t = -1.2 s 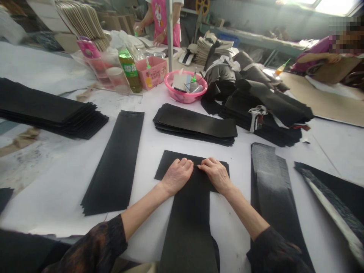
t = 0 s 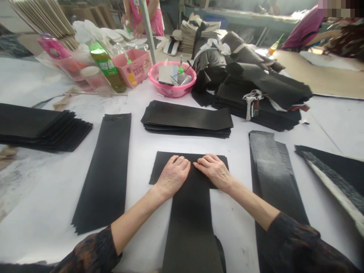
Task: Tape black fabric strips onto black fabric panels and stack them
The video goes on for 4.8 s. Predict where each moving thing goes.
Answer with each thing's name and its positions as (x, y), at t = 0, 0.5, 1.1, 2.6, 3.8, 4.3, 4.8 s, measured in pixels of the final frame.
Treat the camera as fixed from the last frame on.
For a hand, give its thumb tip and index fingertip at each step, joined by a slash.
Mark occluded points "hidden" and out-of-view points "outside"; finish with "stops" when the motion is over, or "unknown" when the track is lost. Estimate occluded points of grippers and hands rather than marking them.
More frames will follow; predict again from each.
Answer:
black fabric panel with folded end: (190, 224) (192, 226) (192, 230) (192, 229) (191, 239) (188, 256) (189, 263)
left hand: (187, 168)/(190, 164) (183, 168)/(187, 164) (179, 170)/(184, 164) (186, 171)/(192, 164) (188, 173)/(187, 173) (188, 184)/(187, 185) (189, 184)/(188, 185)
right hand: (199, 167)/(194, 166) (202, 167)/(196, 166) (208, 167)/(202, 166) (210, 170)/(203, 163) (197, 172)/(196, 173) (204, 181)/(201, 184) (207, 182)/(202, 179)

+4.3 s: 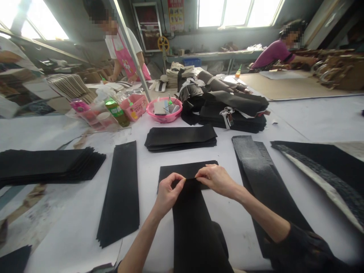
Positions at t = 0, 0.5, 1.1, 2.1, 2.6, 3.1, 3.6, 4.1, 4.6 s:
black fabric panel with folded end: (193, 234) (193, 234) (199, 230) (186, 197) (184, 195) (190, 169) (209, 160) (179, 131) (178, 135)
left hand: (185, 181)/(185, 183) (185, 179)/(185, 182) (167, 178)/(168, 179) (187, 157)/(192, 159) (186, 155)/(190, 160) (198, 177)/(197, 166) (164, 185)/(166, 182) (150, 125)/(148, 126) (131, 183)/(129, 172)
right hand: (197, 178)/(195, 181) (198, 176)/(194, 175) (204, 174)/(201, 175) (198, 153)/(198, 156) (209, 150)/(216, 158) (213, 155)/(211, 153) (274, 126)/(271, 124) (210, 122)/(213, 122) (209, 133)/(211, 131)

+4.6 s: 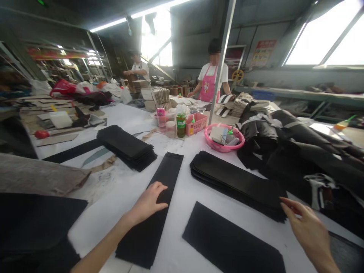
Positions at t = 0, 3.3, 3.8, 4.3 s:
long black fabric panel: (156, 196) outside outside outside
left hand: (165, 203)/(168, 189) (161, 213)/(159, 191) (213, 268)/(205, 234) outside/(206, 256)

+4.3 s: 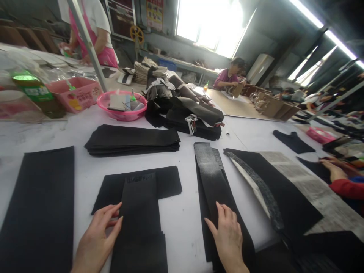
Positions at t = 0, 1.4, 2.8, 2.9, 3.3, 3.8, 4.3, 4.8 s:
black fabric strip with adhesive end: (221, 202) (221, 202) (221, 202) (221, 202) (221, 202) (221, 202) (221, 202) (237, 248)
left hand: (122, 218)/(121, 205) (121, 219)/(121, 208) (121, 222)/(120, 209) (120, 222)/(119, 209) (120, 223)/(120, 210) (133, 229)/(135, 213) (161, 249)/(168, 238) outside
right hand: (211, 214)/(215, 202) (232, 219)/(239, 216) (230, 216)/(237, 222) (232, 216)/(238, 221) (237, 220)/(237, 216) (213, 235)/(220, 224) (221, 243)/(221, 239) (227, 233)/(230, 234)

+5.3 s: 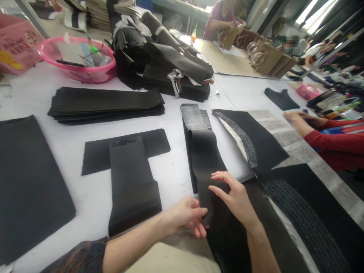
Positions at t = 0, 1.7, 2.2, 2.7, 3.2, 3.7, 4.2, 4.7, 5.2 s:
black fabric strip with adhesive end: (215, 199) (210, 174) (211, 168) (203, 173) (186, 174) (144, 186) (125, 189) (124, 182) (128, 177)
left hand: (211, 210)/(206, 221) (201, 180)/(202, 175) (205, 191)/(207, 188) (195, 198)/(203, 190) (181, 190)/(185, 179) (124, 203)/(137, 191) (113, 201)/(115, 206) (104, 154)/(107, 163) (108, 151)/(111, 160)
right hand: (213, 187)/(212, 180) (228, 154)/(223, 155) unknown

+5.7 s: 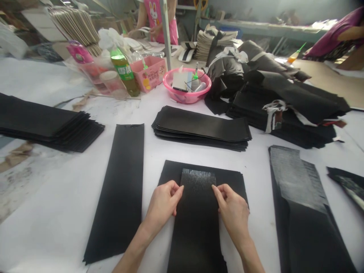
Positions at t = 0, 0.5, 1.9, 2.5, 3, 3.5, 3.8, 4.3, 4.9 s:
black fabric strip with adhesive end: (196, 231) (196, 229) (197, 228) (198, 230) (197, 231) (197, 231) (197, 231) (196, 234) (195, 246)
left hand: (183, 187)/(178, 198) (184, 185)/(178, 197) (184, 185)/(178, 197) (184, 185)/(178, 197) (185, 185)/(179, 197) (184, 185)/(179, 197) (184, 185)/(179, 197) (184, 185)/(179, 197) (183, 187)/(187, 178)
right hand: (214, 186)/(217, 196) (214, 186)/(217, 197) (214, 185)/(217, 197) (214, 185)/(218, 197) (214, 185)/(217, 197) (215, 185)/(217, 197) (215, 185)/(217, 196) (214, 185)/(220, 193) (214, 186)/(213, 185)

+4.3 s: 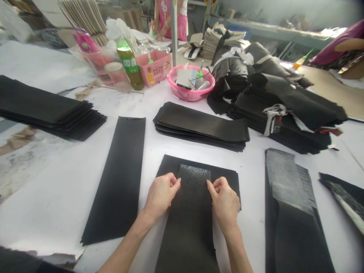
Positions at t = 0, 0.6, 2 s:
black fabric strip with adhesive end: (189, 225) (188, 236) (187, 243)
left hand: (181, 179)/(175, 190) (180, 181)/(184, 173) (189, 173)/(194, 169)
right hand: (210, 181)/(214, 190) (210, 182)/(208, 181) (202, 174)/(200, 172)

